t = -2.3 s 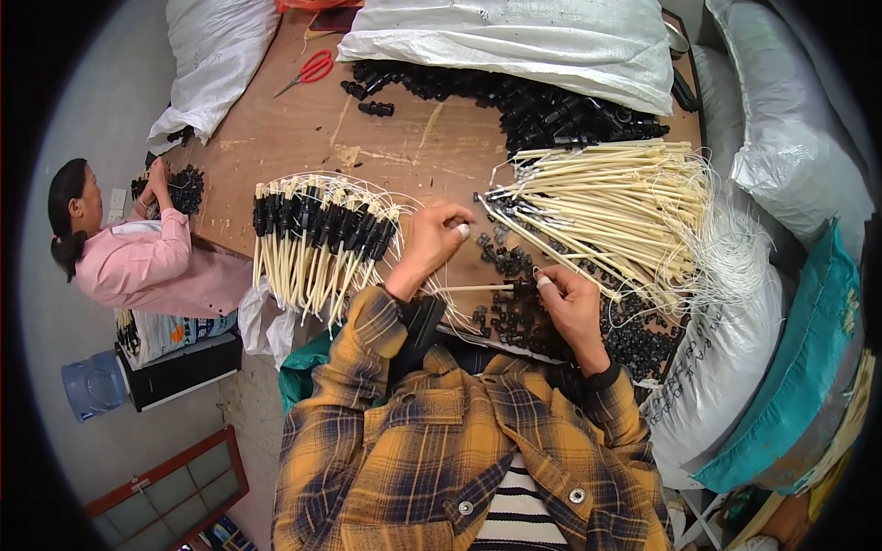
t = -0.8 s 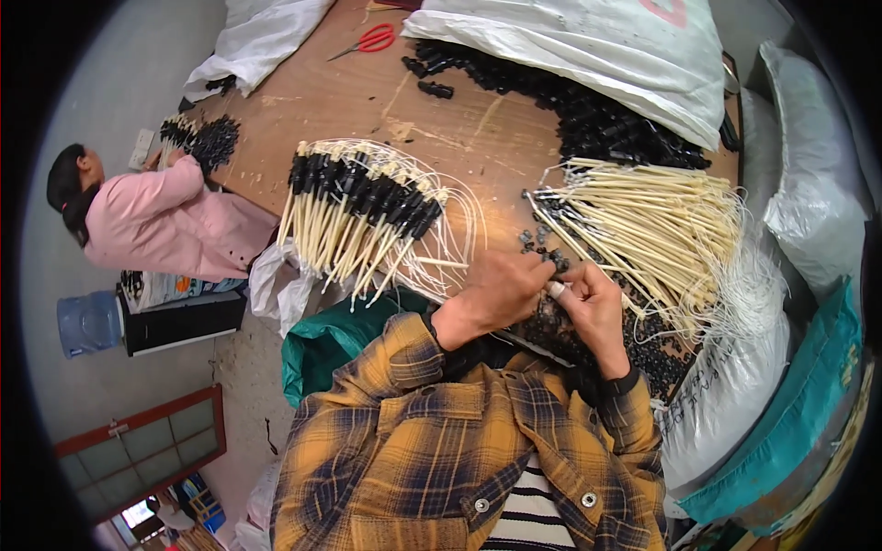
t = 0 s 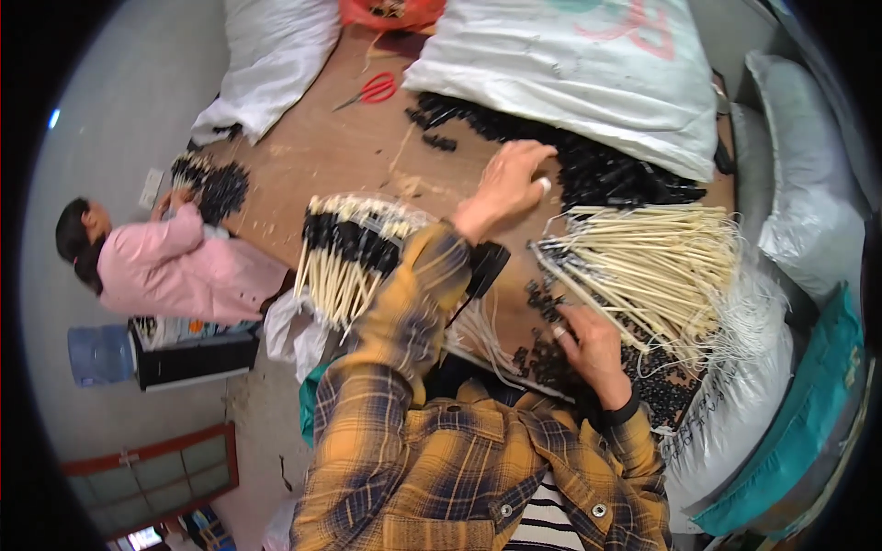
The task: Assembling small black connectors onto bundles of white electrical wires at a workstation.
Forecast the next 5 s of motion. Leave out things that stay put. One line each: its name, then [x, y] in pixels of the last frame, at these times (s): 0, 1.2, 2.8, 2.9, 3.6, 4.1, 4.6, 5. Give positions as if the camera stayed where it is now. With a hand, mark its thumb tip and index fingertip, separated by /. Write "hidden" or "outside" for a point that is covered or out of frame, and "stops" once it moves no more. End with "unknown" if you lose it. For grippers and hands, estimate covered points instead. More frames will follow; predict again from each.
cream tube with white cord: hidden [578, 291] [467, 303] [465, 304] [542, 320] [520, 325] [488, 311] [549, 309]
black plastic connector: hidden hidden [541, 300] [540, 301] [551, 319] [562, 331] [569, 323] [558, 310]
left hand: [542, 188]/[544, 148] [518, 253]/[533, 253] [526, 307]/[544, 291] [522, 304]/[542, 288] [538, 324]/[556, 309] [511, 261]/[508, 248] [564, 313]/[588, 297] [551, 314]/[558, 300]
right hand: [557, 330]/[561, 309] [621, 325]/[622, 315] [566, 329]/[568, 321] [569, 326]/[571, 318] [557, 335]/[560, 323] [578, 326]/[575, 322] [566, 311]/[561, 309] [570, 320]/[570, 324]

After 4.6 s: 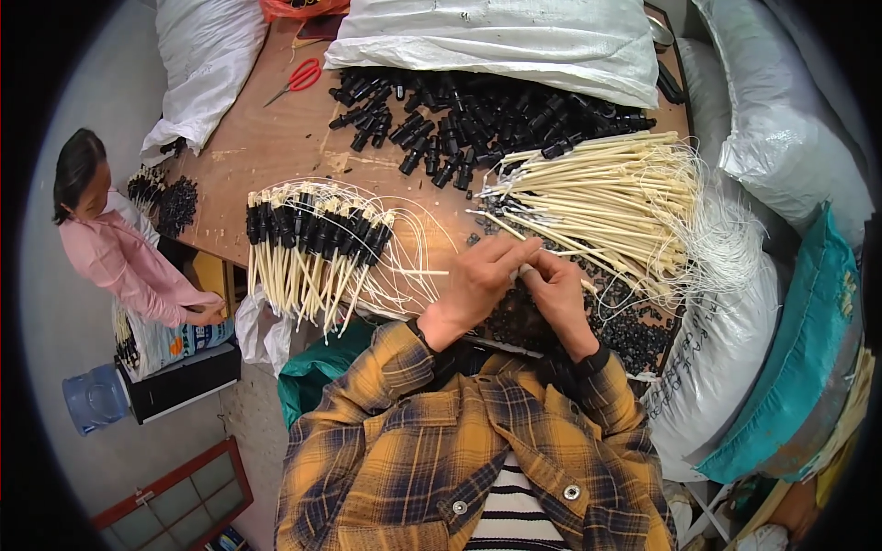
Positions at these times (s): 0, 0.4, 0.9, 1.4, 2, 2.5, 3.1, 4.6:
cream tube with white cord: [433, 273] [498, 262] [416, 274] [340, 237] hidden hidden hidden hidden
black plastic connector: [521, 273] [508, 262] [501, 270] [364, 228] hidden hidden hidden hidden
cream tube with white cord: hidden hidden hidden [511, 235] [520, 250] [516, 229] [480, 235] [484, 291]
black plastic connector: hidden hidden hidden hidden hidden [459, 215] [465, 247] hidden
left hand: [513, 263]/[535, 242] [501, 267]/[507, 251] [495, 277]/[507, 258] [360, 224]/[352, 217] [446, 180]/[462, 165] [462, 227]/[466, 204] [472, 244]/[474, 235] [488, 283]/[493, 281]
right hand: [516, 261]/[512, 260] [521, 270]/[522, 274] [529, 291]/[516, 273] [535, 258]/[539, 246] [573, 268]/[571, 258] [562, 271]/[559, 257] [568, 261]/[575, 261] [502, 292]/[498, 279]

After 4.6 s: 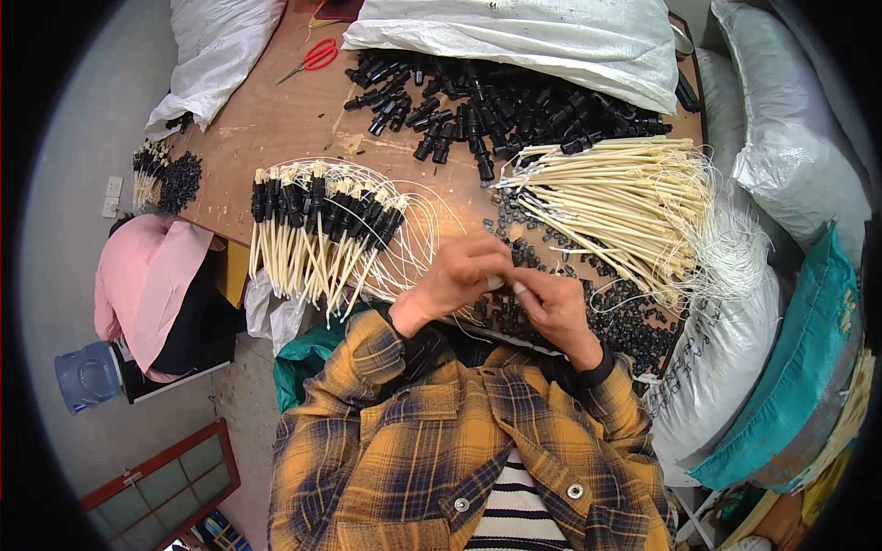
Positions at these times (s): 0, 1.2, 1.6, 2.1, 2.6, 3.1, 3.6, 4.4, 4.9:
cream tube with white cord: [496, 281] [443, 263] [507, 258] [423, 273] [335, 222] hidden hidden hidden hidden
black plastic connector: hidden [517, 259] [518, 259] [509, 266] [365, 215] hidden hidden hidden hidden
cream tube with white cord: hidden hidden hidden hidden hidden [564, 248] [545, 209] [541, 260] [527, 233]
black plastic connector: hidden hidden hidden hidden hidden hidden [480, 190] [495, 218] [506, 239]
left hand: [500, 273]/[506, 272] [526, 260]/[530, 246] [512, 263]/[520, 250] [510, 272]/[518, 254] [358, 219]/[355, 207] [451, 184]/[466, 159] [472, 201]/[487, 177] [522, 263]/[527, 257] [521, 251]/[529, 235]
right hand: [514, 283]/[510, 270] [532, 263]/[526, 263] [529, 263]/[530, 260] [535, 281]/[524, 261] [553, 238]/[556, 229] [584, 257]/[588, 251] [584, 260]/[585, 242] [551, 256]/[554, 245] [507, 315]/[513, 316]

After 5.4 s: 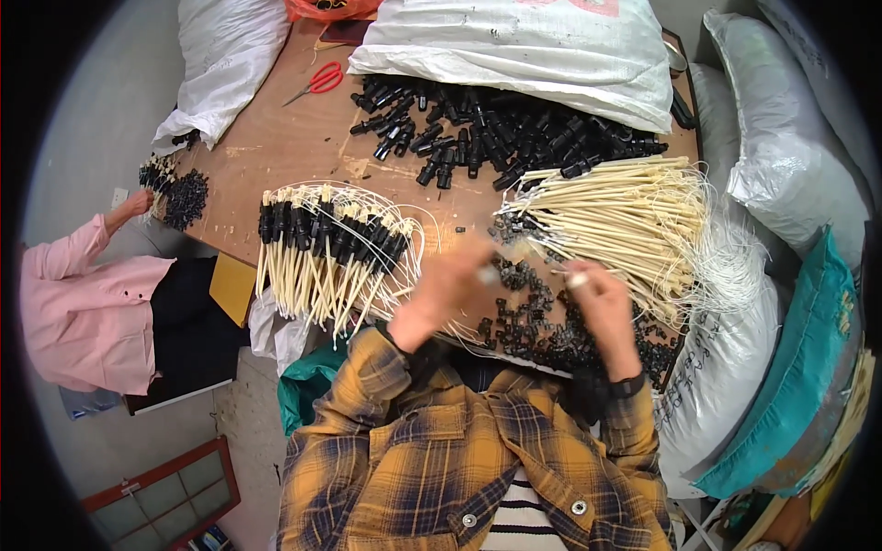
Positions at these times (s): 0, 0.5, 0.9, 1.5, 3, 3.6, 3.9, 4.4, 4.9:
cream tube with white cord: [507, 253] [527, 258] [429, 285] [418, 294] [510, 282] [453, 299] [453, 297] [448, 292] [509, 281]
black plastic connector: [488, 262] [500, 272] [510, 281] hidden [521, 282] stops
left hand: [487, 270]/[496, 251] [502, 290]/[511, 270] [483, 288]/[508, 268] [496, 297]/[501, 289] [514, 281]/[527, 272] [527, 299]/[536, 295] [520, 291]/[530, 287] [512, 286]/[524, 271] [508, 275]/[516, 270]
right hand: [565, 275]/[570, 250] [524, 304]/[527, 290] [530, 290]/[530, 280] [517, 304]/[513, 289] [529, 287]/[531, 288] [532, 291]/[531, 289] [531, 291]/[531, 290] [530, 290]/[532, 283] [538, 286]/[550, 281]

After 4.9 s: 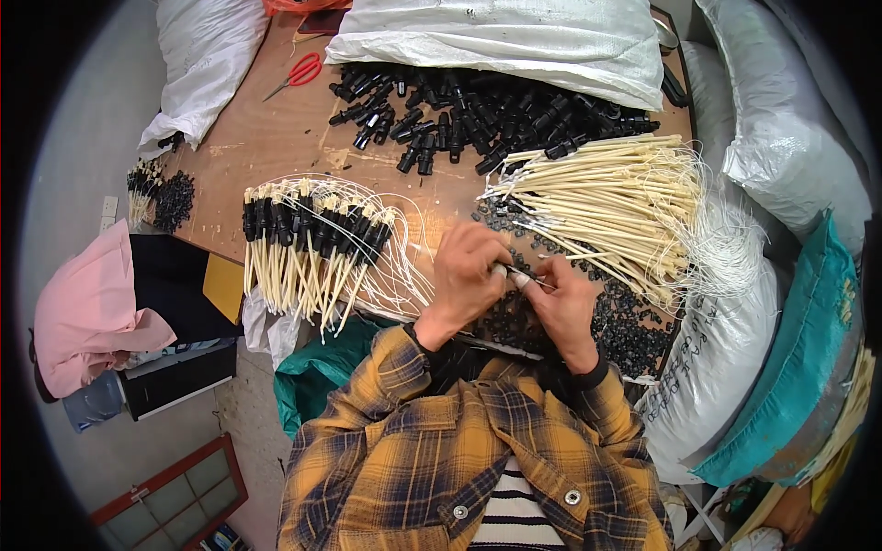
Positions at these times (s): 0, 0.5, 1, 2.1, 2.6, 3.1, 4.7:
cream tube with white cord: [496, 269] [419, 277] [381, 251] [324, 263] [306, 267] [303, 264] hidden
black plastic connector: [507, 269] [506, 278] [410, 240] hidden hidden hidden hidden
left hand: [494, 262]/[502, 257] [498, 286]/[514, 265] [402, 242]/[405, 229] [332, 245]/[328, 239] [313, 273]/[295, 252] [309, 278]/[298, 256] [416, 216]/[427, 188]
right hand: [527, 273]/[539, 267] [535, 299]/[529, 279] [553, 257]/[556, 248] [558, 262]/[558, 250] [501, 277]/[506, 268] [503, 285]/[502, 272] [563, 270]/[565, 256]

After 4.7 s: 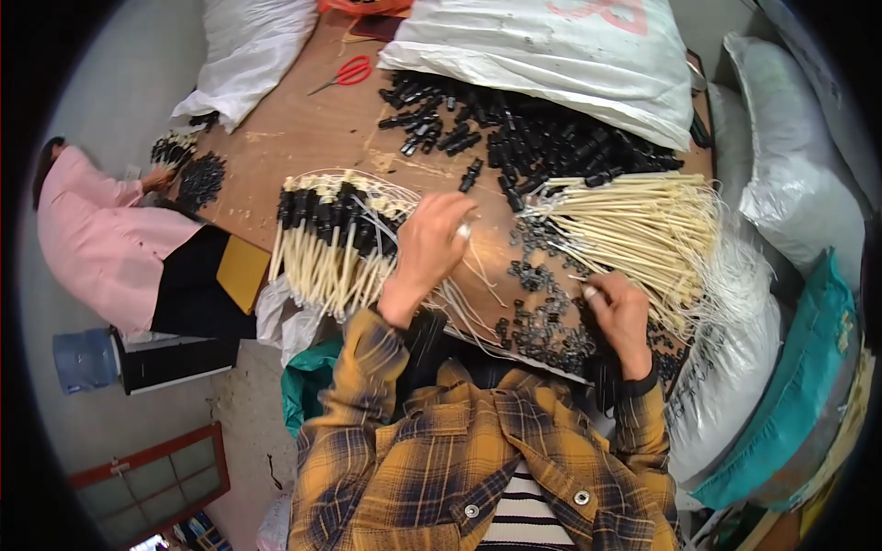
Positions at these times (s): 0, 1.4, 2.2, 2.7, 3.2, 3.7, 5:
cream tube with white cord: hidden [599, 281] [541, 274] [555, 302] [561, 307] [535, 248] [530, 304]
black plastic connector: hidden [344, 268] [501, 272] [507, 281] [509, 275] [511, 269] [525, 301]
left hand: [458, 227]/[472, 202] [347, 272]/[337, 256] [506, 284]/[519, 258] [500, 274]/[528, 271] [534, 310]/[561, 292] [519, 276]/[523, 270] [526, 304]/[532, 288]
right hand: [589, 292]/[591, 279] [621, 288]/[626, 266] [580, 306]/[570, 280] [589, 318]/[594, 283] [579, 285]/[576, 246] [532, 314]/[535, 294] [541, 303]/[540, 291]

